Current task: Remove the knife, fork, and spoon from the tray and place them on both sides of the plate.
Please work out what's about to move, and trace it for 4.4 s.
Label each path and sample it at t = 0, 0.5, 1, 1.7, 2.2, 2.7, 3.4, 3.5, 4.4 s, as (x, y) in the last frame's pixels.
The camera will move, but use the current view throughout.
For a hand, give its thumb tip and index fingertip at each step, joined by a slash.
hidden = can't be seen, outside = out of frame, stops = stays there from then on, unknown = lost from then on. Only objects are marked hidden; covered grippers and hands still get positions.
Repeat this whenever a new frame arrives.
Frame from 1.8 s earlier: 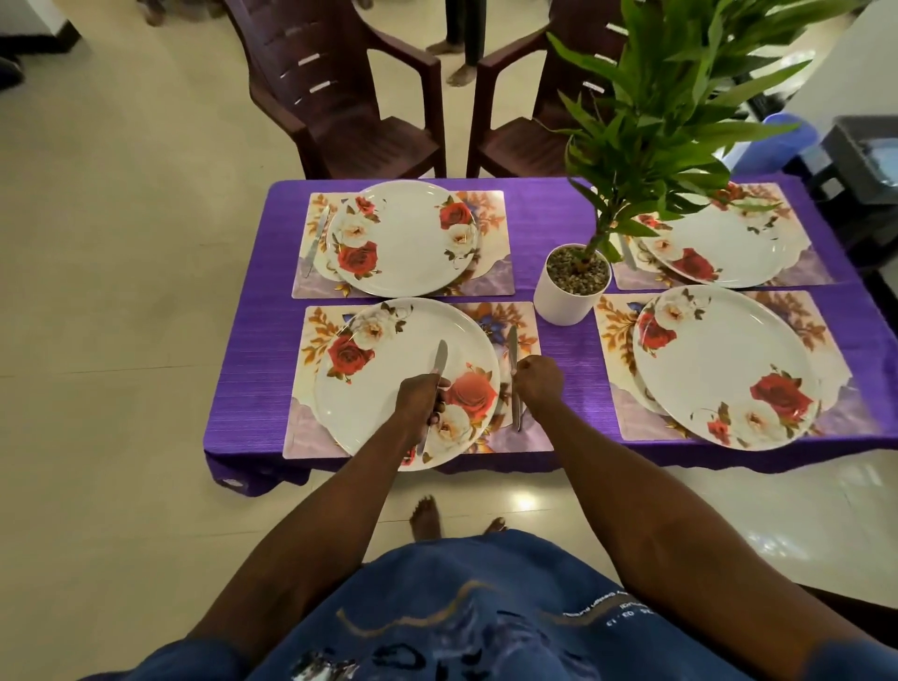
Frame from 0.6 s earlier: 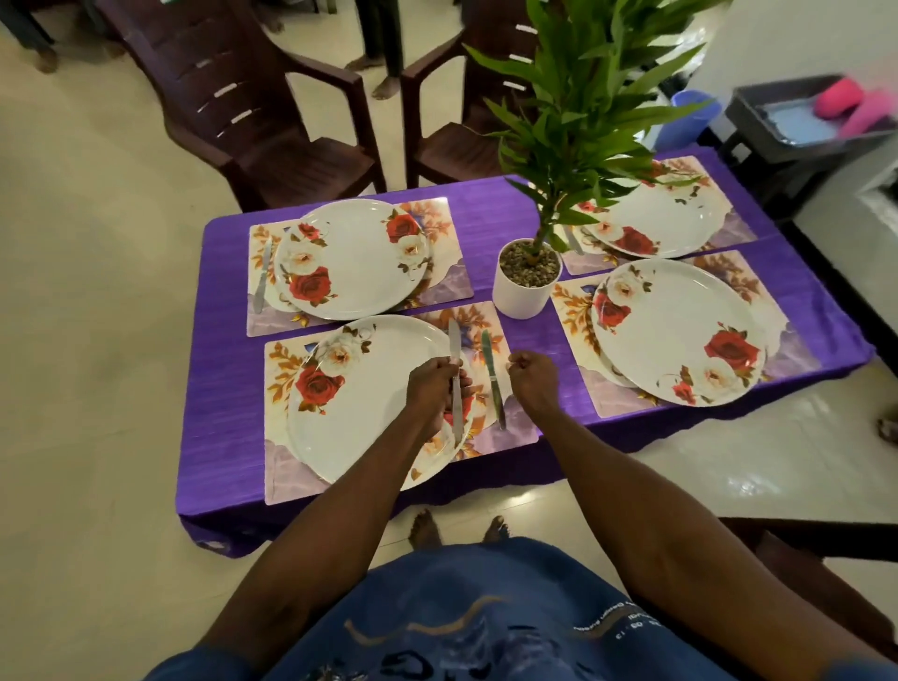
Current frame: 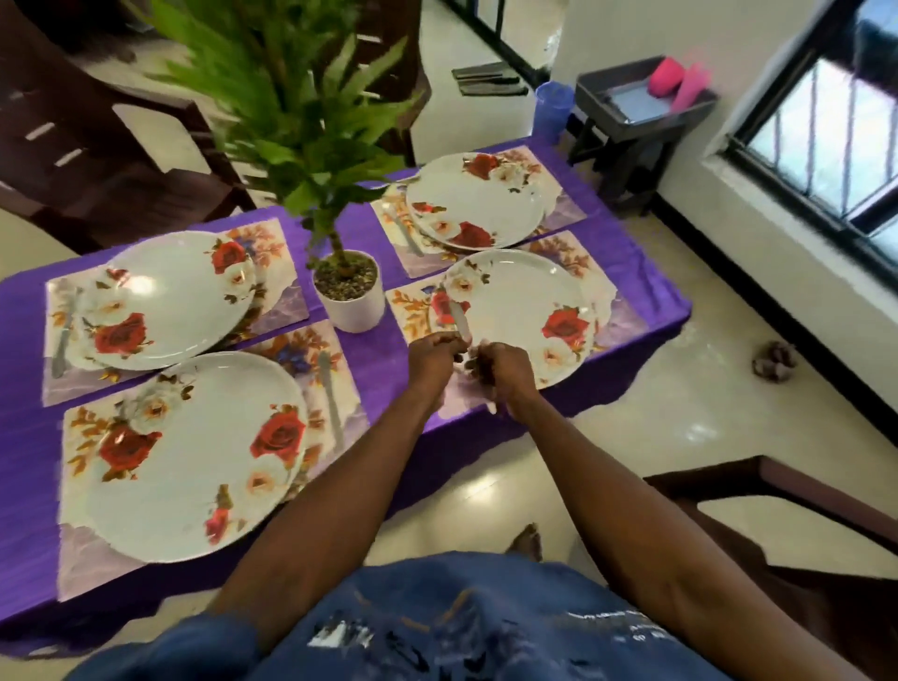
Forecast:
silver table knife: (470, 351) (601, 333) (609, 296) (600, 285) (604, 288) (605, 288) (605, 288) (605, 288) hidden
left hand: (466, 346)/(465, 342) (583, 304)/(582, 307) (576, 276)/(576, 290) (569, 262)/(569, 273) (566, 268)/(568, 279) (596, 243)/(595, 251) (753, 249)/(748, 258) (758, 245)/(750, 254) (665, 119)/(661, 126)
right hand: (484, 353)/(472, 363) (605, 324)/(598, 322) (617, 291)/(609, 289) (613, 279)/(605, 281) (612, 275)/(608, 277) (632, 255)/(627, 265) (790, 245)/(781, 252) (797, 248)/(790, 255) (700, 101)/(693, 107)

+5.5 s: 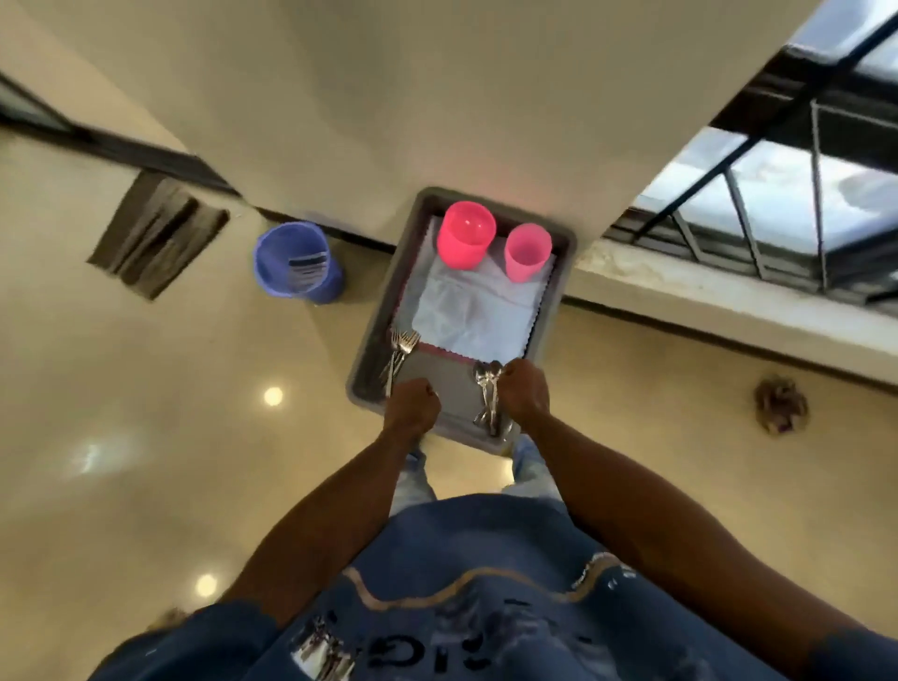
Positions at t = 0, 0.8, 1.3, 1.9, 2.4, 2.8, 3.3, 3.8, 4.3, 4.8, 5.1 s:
bunch of silver spoons: (488, 393) (492, 386) (490, 384) (497, 401) (504, 503) (488, 654) outside outside outside outside outside
left hand: (428, 397)/(430, 404) (431, 385)/(432, 389) (431, 386)/(431, 388) (474, 394)/(476, 401) (512, 516)/(514, 512) (505, 671)/(494, 665) outside outside outside outside outside
right hand: (507, 379)/(503, 382) (477, 397)/(501, 400) (486, 396)/(491, 393) (496, 412)/(492, 403) (504, 506)/(487, 499) (479, 676)/(469, 656) outside outside outside outside outside

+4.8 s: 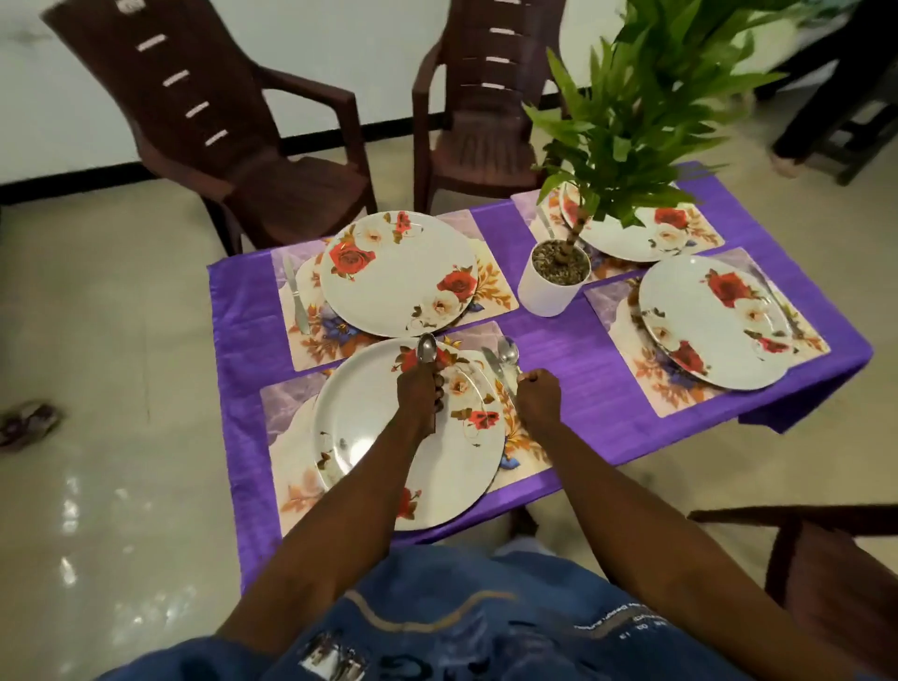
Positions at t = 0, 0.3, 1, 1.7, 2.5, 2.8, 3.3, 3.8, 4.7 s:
bunch of silver spoons: (429, 376) (461, 371) (455, 386) (466, 383) (502, 375) (583, 364) (741, 340) (770, 299) (768, 284)
left hand: (434, 363)/(444, 372) (467, 364)/(477, 370) (462, 378)/(470, 378) (474, 375)/(478, 380) (503, 364)/(516, 370) (582, 358)/(594, 353) (747, 335)/(757, 338) (780, 294)/(772, 294) (772, 273)/(766, 276)
right hand: (523, 386)/(517, 386) (532, 379)/(528, 378) (525, 381)/(525, 389) (526, 392)/(524, 398) (539, 377)/(555, 390) (606, 348)/(612, 363) (752, 340)/(745, 359) (787, 306)/(783, 317) (777, 302)/(768, 305)

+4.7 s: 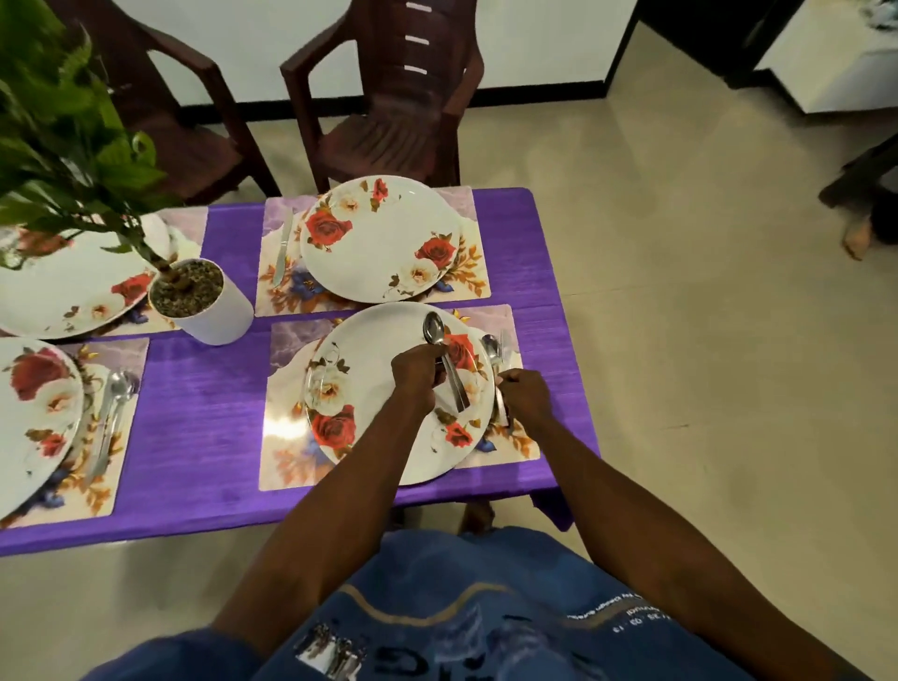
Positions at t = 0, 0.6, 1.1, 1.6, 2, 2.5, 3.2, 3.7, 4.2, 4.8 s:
bunch of silver spoons: (446, 361) (452, 370) (441, 372) (514, 382) (612, 344) (751, 307) hidden hidden hidden hidden
silver spoon: hidden hidden hidden hidden hidden hidden (669, 178) (518, 114) (427, 84) (328, 129)
silver spoon: hidden hidden hidden hidden hidden hidden (622, 194) (492, 143) (425, 117) (342, 191)
left hand: (453, 349)/(450, 351) (459, 354)/(453, 359) (445, 359)/(439, 362) (515, 374)/(518, 375) (612, 337)/(614, 338) (750, 300)/(742, 303) (623, 186)/(634, 184) (488, 141)/(495, 131) (425, 115)/(420, 108) (323, 182)/(326, 190)
right hand: (499, 383)/(496, 383) (505, 383)/(502, 388) (512, 382)/(507, 387) (537, 376)/(534, 387) (622, 335)/(615, 344) (758, 307)/(755, 316) (664, 194)/(659, 192) (509, 129)/(513, 129) (421, 106)/(422, 113) (325, 154)/(330, 158)

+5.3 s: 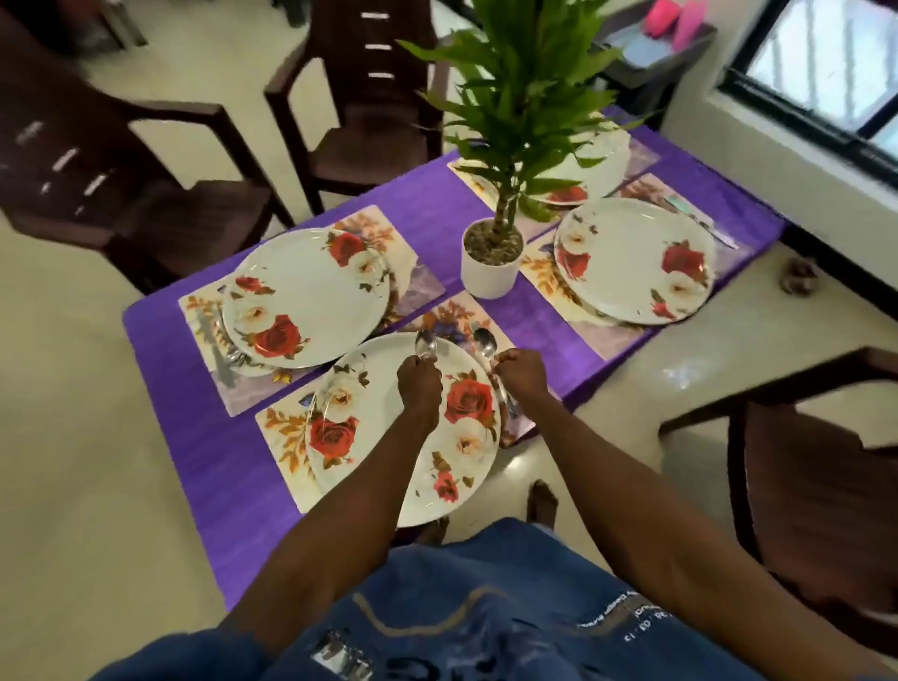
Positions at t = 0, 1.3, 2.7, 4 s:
silver spoon: (424, 368) (416, 384) (695, 258) (690, 225)
left hand: (429, 366)/(435, 368) (411, 367)/(422, 373) (685, 245)/(682, 242) (657, 198)/(659, 202)
right hand: (501, 379)/(501, 381) (488, 355)/(490, 362) (696, 261)/(694, 261) (699, 221)/(691, 228)

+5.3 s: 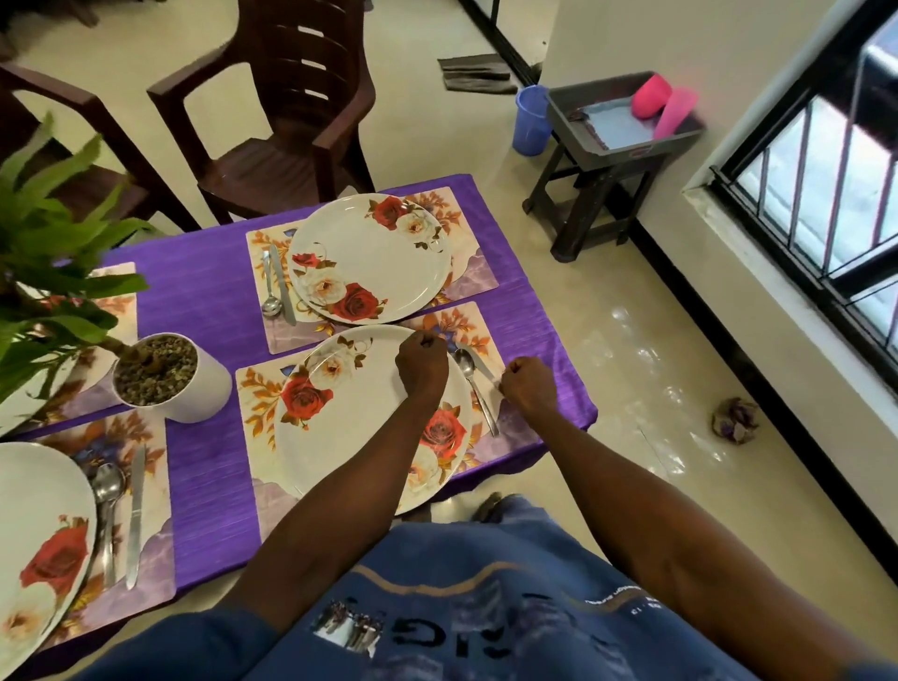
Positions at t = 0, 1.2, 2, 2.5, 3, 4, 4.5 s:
bunch of silver forks: (577, 117) (577, 117) (577, 117) (577, 117) (577, 117) (572, 113) (593, 66)
left hand: (435, 337)/(437, 337) (651, 304)/(647, 308) (580, 134)/(576, 139) (573, 56)/(570, 64) (578, 59)/(573, 65) (570, 81)/(571, 87) (584, 57)/(583, 60)
right hand: (510, 375)/(505, 384) (696, 298)/(689, 301) (616, 136)/(609, 139) (609, 64)/(605, 74) (596, 83)/(591, 91) (576, 109)/(575, 117) (594, 61)/(593, 63)

